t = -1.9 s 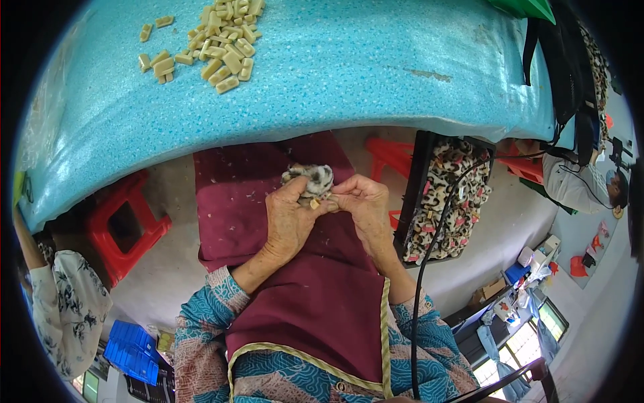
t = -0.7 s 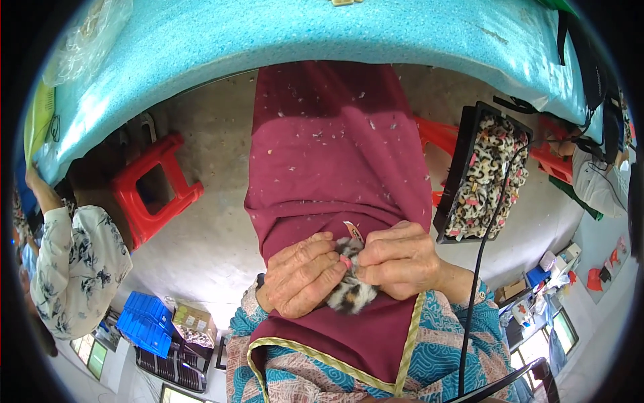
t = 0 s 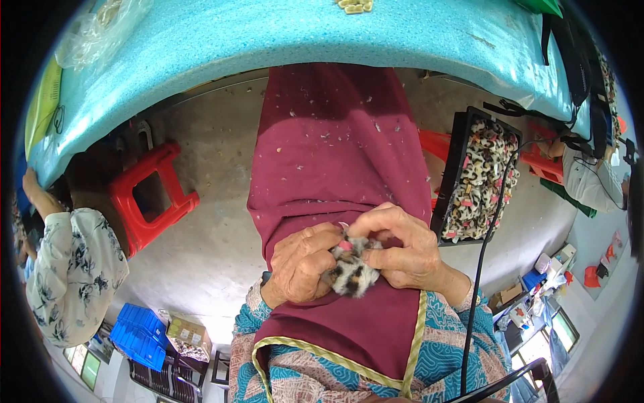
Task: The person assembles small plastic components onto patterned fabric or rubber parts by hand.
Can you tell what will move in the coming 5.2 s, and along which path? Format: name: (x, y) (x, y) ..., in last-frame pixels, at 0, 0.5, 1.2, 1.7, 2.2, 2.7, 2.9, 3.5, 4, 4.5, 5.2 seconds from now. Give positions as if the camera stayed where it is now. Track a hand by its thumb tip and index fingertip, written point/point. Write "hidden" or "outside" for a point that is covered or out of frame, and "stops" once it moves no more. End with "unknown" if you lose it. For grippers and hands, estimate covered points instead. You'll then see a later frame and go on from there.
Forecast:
leopard-print plush piece with pink patch: (352, 268) (367, 248) (416, 187) (388, 210) (399, 223) (404, 192) (399, 188) (389, 206) (387, 213) (386, 208) (387, 221)
left hand: (335, 249)/(329, 257) (343, 240)/(339, 245) (391, 185)/(403, 188) (427, 274)/(431, 271) (362, 236)/(382, 220) (390, 215)/(395, 205) (400, 216)/(385, 190) (387, 206)/(368, 186) (388, 211)/(361, 187) (384, 211)/(361, 180) (356, 228)/(364, 213)
right hand: (366, 251)/(368, 258) (384, 232)/(382, 233) (392, 181)/(411, 171) (391, 207)/(420, 193) (391, 230)/(416, 203) (384, 196)/(402, 179) (385, 191)/(409, 175) (374, 220)/(399, 193) (379, 228)/(398, 196) (370, 216)/(394, 191) (369, 222)/(388, 199)

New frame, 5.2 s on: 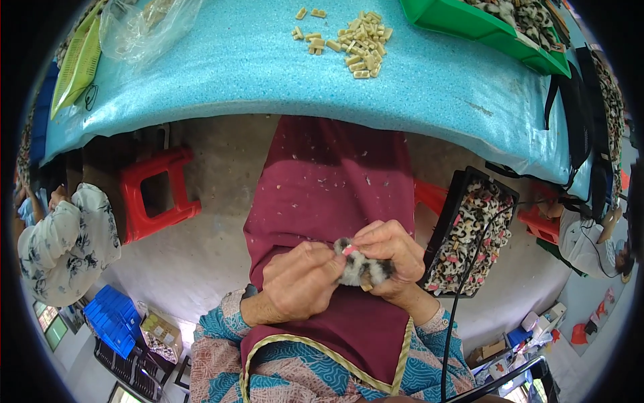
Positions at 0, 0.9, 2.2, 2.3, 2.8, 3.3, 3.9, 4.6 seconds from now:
leopard-print plush piece with pink patch: (360, 267) (342, 240) (309, 231) (319, 238) (322, 240) (330, 234) (328, 231) (338, 234)
left hand: (333, 269)/(341, 257) (319, 237)/(331, 209) (298, 216)/(296, 217) (300, 225)/(301, 225) (304, 235)/(315, 222) (322, 244)/(329, 228) (327, 220)/(332, 215) (338, 244)/(343, 204)
right hand: (345, 265)/(364, 249) (347, 234)/(346, 227) (332, 235)/(329, 222) (349, 216)/(339, 208) (334, 240)/(327, 218) (333, 224)/(332, 217) (342, 236)/(347, 219) (355, 233)/(353, 216)

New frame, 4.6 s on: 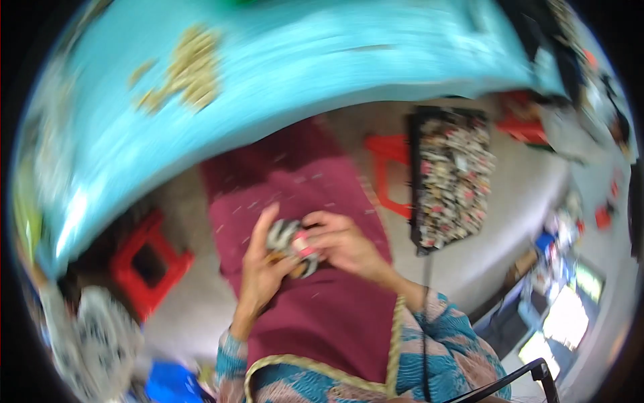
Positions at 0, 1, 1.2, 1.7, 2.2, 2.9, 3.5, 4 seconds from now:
leopard-print plush piece with pink patch: (292, 248) (463, 141) hidden hidden hidden hidden hidden hidden
leopard-print plush piece with pink patch: hidden hidden hidden hidden outside (532, 170) (296, 227) (292, 239)
left hand: (296, 258)/(282, 217) (297, 220)/(297, 213) (291, 214)/(291, 209) (293, 204)/(292, 199) (291, 197)/(292, 194) (264, 209)/(265, 202) (277, 221)/(291, 208) (303, 250)/(295, 224)
right hand: (307, 240)/(300, 222) (470, 143)/(476, 140) (520, 136)/(522, 130) outside outside (525, 179)/(533, 165) (317, 237)/(304, 197) (296, 225)/(289, 210)

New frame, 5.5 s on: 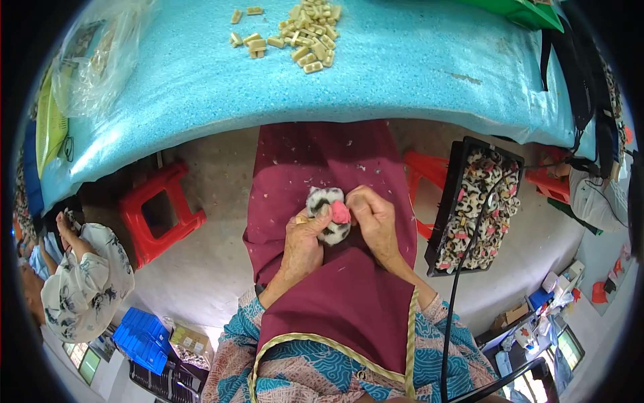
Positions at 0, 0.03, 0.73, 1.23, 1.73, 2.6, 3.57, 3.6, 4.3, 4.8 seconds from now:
leopard-print plush piece with pink patch: (329, 215) (330, 215) (333, 225) (334, 232) (272, 205) (290, 199) (309, 194) (314, 197) (346, 190) (349, 191)
small beige plastic clip: hidden hidden hidden hidden hidden outside (351, 204) (354, 206) (366, 197) (367, 200)
left hand: (326, 206)/(336, 202) (327, 206)/(336, 201) (330, 217)/(338, 209) (335, 223)/(343, 223) (263, 199)/(271, 190) (281, 189)/(291, 186) (306, 187)/(316, 183) (312, 188)/(321, 185) (352, 187)/(354, 192) (356, 186)/(354, 198)
right hand: (352, 197)/(347, 205) (352, 194)/(347, 202) (349, 174)/(340, 175) (309, 176)/(315, 187) (378, 59)/(376, 47) (277, 6)/outside (355, 202)/(349, 193) (357, 204)/(352, 196) (370, 198)/(371, 192) (374, 198)/(372, 194)

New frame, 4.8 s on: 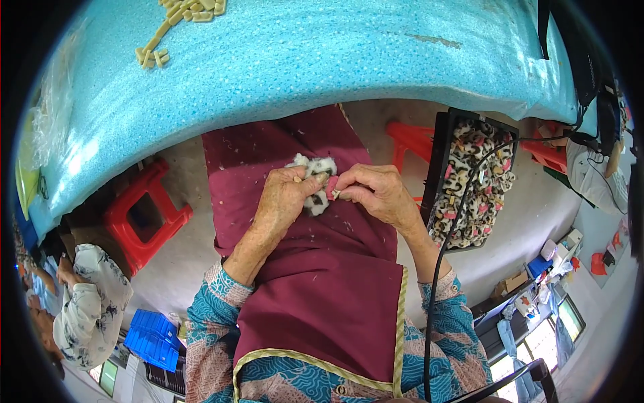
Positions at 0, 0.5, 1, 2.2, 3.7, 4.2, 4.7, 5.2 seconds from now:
leopard-print plush piece with pink patch: (316, 183) (317, 184) (316, 182) (310, 269) (300, 300) (328, 327) (336, 314) (337, 332)
left hand: (323, 176)/(323, 190) (324, 177)/(324, 190) (334, 189)/(329, 191) (298, 268)/(293, 256) (299, 289)/(294, 285) (307, 330)/(308, 330) (309, 313)/(318, 313) (311, 341)/(317, 340)
right hand: (344, 189)/(341, 185) (342, 187)/(339, 183) (342, 186)/(341, 185) (311, 286)/(294, 253) (321, 298)/(309, 306) (335, 309)/(322, 315) (340, 306)/(328, 305) (346, 323)/(345, 328)

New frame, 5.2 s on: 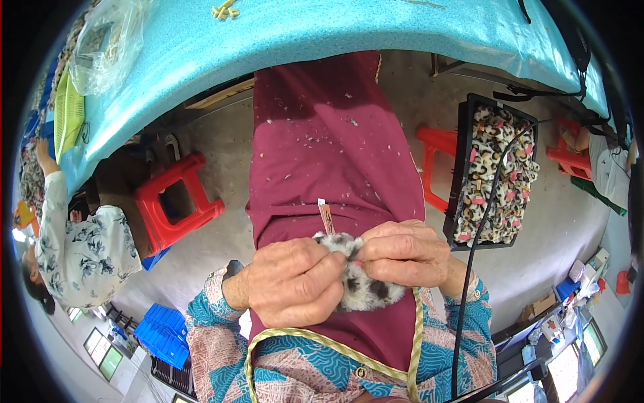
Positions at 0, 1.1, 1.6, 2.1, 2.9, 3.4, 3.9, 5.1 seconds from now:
leopard-print plush piece with pink patch: (358, 276) (338, 206) (340, 182) (340, 173) (352, 161) (352, 160) (356, 157) (363, 158)
small beige plastic clip: hidden (343, 193) (344, 181) (349, 172) (386, 161) (380, 162) (396, 159) (386, 164)
left hand: (327, 289)/(334, 279) (335, 186)/(344, 195) (340, 187)/(346, 178) (339, 179)/(345, 176) (365, 164)/(350, 170) (362, 158)/(353, 168) (363, 158)/(357, 170) (373, 161)/(365, 172)
right hand: (369, 273)/(368, 266) (350, 195)/(344, 184) (356, 189)/(349, 172) (356, 176)/(355, 166) (392, 163)/(393, 154) (385, 169)/(390, 157) (397, 160)/(399, 156) (385, 166)/(388, 162)

